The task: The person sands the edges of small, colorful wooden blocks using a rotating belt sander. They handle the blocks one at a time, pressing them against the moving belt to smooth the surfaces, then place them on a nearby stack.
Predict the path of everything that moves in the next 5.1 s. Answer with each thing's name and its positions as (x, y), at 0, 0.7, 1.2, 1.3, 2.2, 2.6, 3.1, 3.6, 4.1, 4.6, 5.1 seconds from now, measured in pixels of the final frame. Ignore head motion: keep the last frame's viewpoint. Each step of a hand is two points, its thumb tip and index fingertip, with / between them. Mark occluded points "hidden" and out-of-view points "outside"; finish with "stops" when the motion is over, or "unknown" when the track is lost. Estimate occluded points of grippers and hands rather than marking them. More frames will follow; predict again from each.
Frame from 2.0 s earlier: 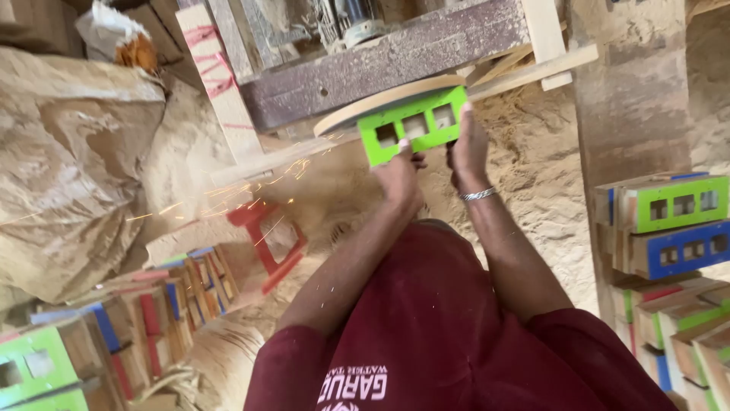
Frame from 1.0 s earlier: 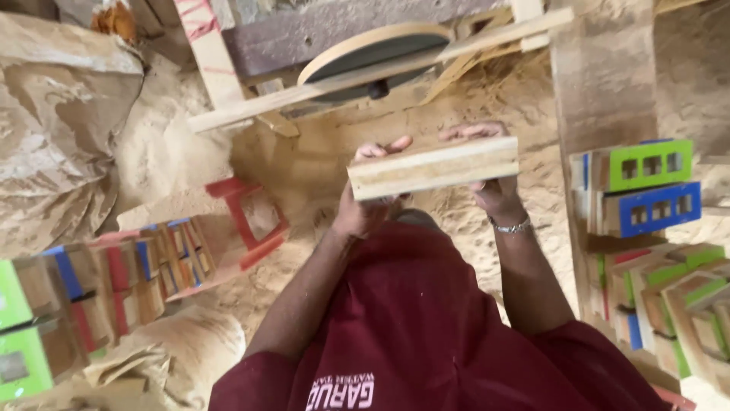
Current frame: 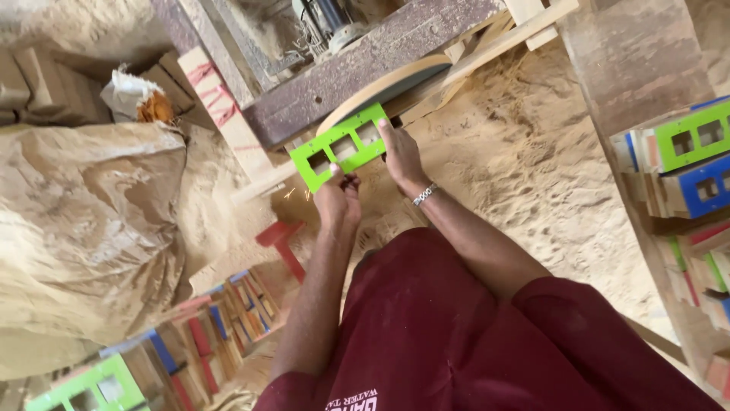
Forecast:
green-faced wooden block with three square holes: (342, 146) (406, 100) (461, 130) (453, 165) (370, 192) (354, 161) (398, 136) (434, 112) (448, 162) (396, 212) (352, 163)
left hand: (334, 165)/(335, 161) (399, 119)/(397, 119) (440, 161)/(436, 148) (428, 199)/(419, 178) (354, 188)/(359, 178) (339, 160)/(352, 164) (383, 133)/(389, 137) (420, 110)/(421, 118) (448, 200)/(433, 165) (388, 233)/(378, 208) (341, 166)/(353, 167)
right hand: (384, 121)/(383, 142) (450, 70)/(437, 89) (507, 111)/(484, 101) (491, 179)/(486, 138) (377, 179)/(372, 177) (363, 145)/(360, 173) (410, 115)/(400, 139) (442, 88)/(438, 114) (471, 181)/(465, 145) (418, 214)/(408, 198) (362, 148)/(355, 168)

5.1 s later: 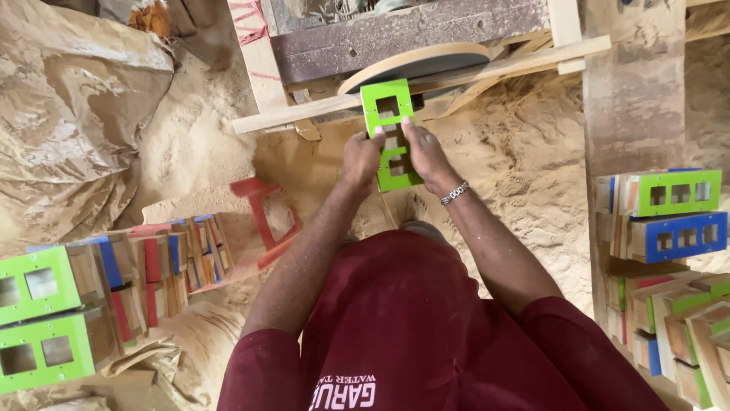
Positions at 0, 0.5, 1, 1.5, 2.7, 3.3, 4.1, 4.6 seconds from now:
green-faced wooden block with three square holes: (391, 135) (439, 124) (489, 116) (401, 171) (429, 108) (475, 89) (443, 144) (384, 110)
left hand: (380, 134)/(387, 140) (429, 121)/(424, 126) (484, 109)/(477, 118) (381, 177)/(377, 163) (412, 124)/(397, 112) (463, 103)/(450, 101) (414, 164)/(403, 143) (368, 127)/(366, 119)
right hand: (409, 121)/(393, 140) (458, 105)/(441, 126) (510, 96)/(491, 114) (443, 157)/(445, 140) (496, 91)/(468, 97) (540, 70)/(515, 98) (505, 144)/(479, 133) (436, 97)/(420, 122)

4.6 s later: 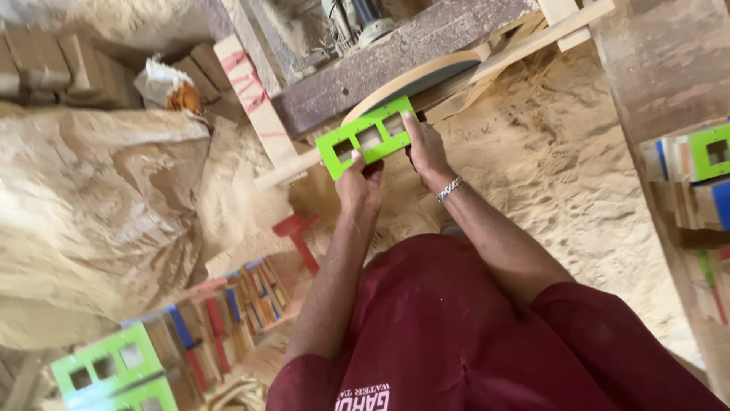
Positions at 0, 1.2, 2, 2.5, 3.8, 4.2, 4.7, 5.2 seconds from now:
green-faced wooden block with three square holes: (367, 137) (500, 69) (421, 170) (404, 156) (479, 122) (517, 122) (437, 172) (406, 158)
left hand: (357, 154)/(356, 147) (484, 90)/(475, 87) (408, 166)/(407, 164) (393, 156)/(398, 158) (469, 122)/(470, 132) (512, 141)/(501, 119) (427, 180)/(423, 165) (395, 154)/(400, 157)
right hand: (410, 116)/(403, 140) (561, 39)/(539, 62) (433, 151)/(415, 159) (414, 136)/(411, 168) (496, 97)/(481, 122) (533, 117)/(518, 112) (450, 161)/(437, 162) (419, 138)/(412, 157)

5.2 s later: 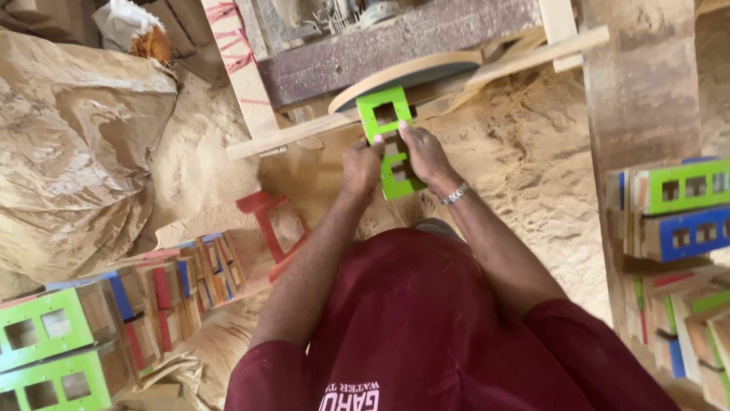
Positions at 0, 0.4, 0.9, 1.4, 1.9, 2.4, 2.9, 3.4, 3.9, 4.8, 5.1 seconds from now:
green-faced wooden block with three square holes: (391, 143) (450, 125) (428, 144) (411, 182) (394, 149) (370, 101) (380, 86) (429, 75) (513, 66) outside outside
left hand: (381, 137)/(385, 142) (440, 122)/(438, 130) (418, 168)/(411, 161) (365, 203)/(359, 185) (350, 162)/(358, 147) (341, 109)/(353, 105) (360, 99)/(366, 97) (411, 90)/(417, 92) (475, 60)/(495, 62) (468, 174)/(469, 177) (399, 177)/(401, 183)
right hand: (408, 124)/(397, 143) (466, 110)/(453, 130) (440, 170)/(459, 145) (347, 223)/(348, 186) (430, 169)/(430, 164) (407, 94)/(390, 99) (414, 82)/(407, 91) (466, 71)/(456, 82) (531, 66)/(509, 57) (714, 190)/outside (690, 147)/outside

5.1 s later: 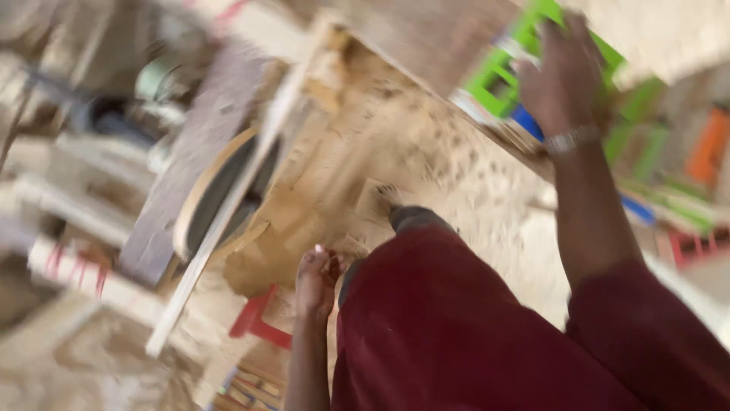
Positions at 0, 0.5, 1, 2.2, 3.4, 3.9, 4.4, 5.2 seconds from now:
green-faced wooden block with three square holes: (568, 48) hidden hidden hidden (636, 69) stops
green-faced wooden block with three square holes: outside outside outside (251, 265) (292, 165) (310, 137) (331, 242) (258, 217)
left hand: (318, 250)/(324, 251) outside outside (256, 265)/(261, 263) (303, 182)/(295, 178) (309, 150)/(313, 148) (324, 260)/(306, 237) (267, 227)/(273, 221)
right hand: (521, 68)/(545, 27) (338, 283)/(326, 265) (319, 336)/(306, 317) (282, 225)/(283, 238) (334, 131)/(330, 137) (343, 85)/(359, 117) (407, 215)/(370, 184) (284, 172)/(303, 191)

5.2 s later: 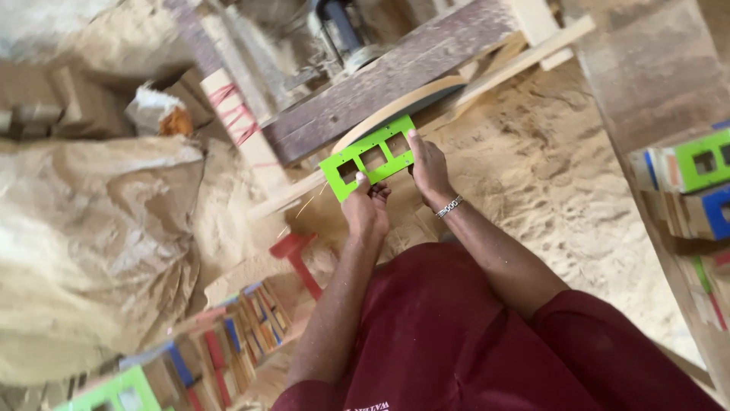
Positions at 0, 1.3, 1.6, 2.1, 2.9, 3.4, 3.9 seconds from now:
green-faced wooden block with three square holes: (371, 158) (480, 236) (428, 220) (408, 196) (443, 180) (478, 160) (430, 226)
left hand: (360, 174)/(364, 172) (473, 248)/(462, 217) (418, 215)/(417, 207) (395, 194)/(402, 197) (430, 176)/(417, 179) (465, 150)/(466, 153) (429, 244)/(417, 219)
right hand: (413, 130)/(411, 157) (485, 244)/(502, 210) (440, 212)/(427, 212) (418, 183)/(416, 208) (454, 162)/(442, 181) (493, 138)/(479, 154) (452, 234)/(462, 205)

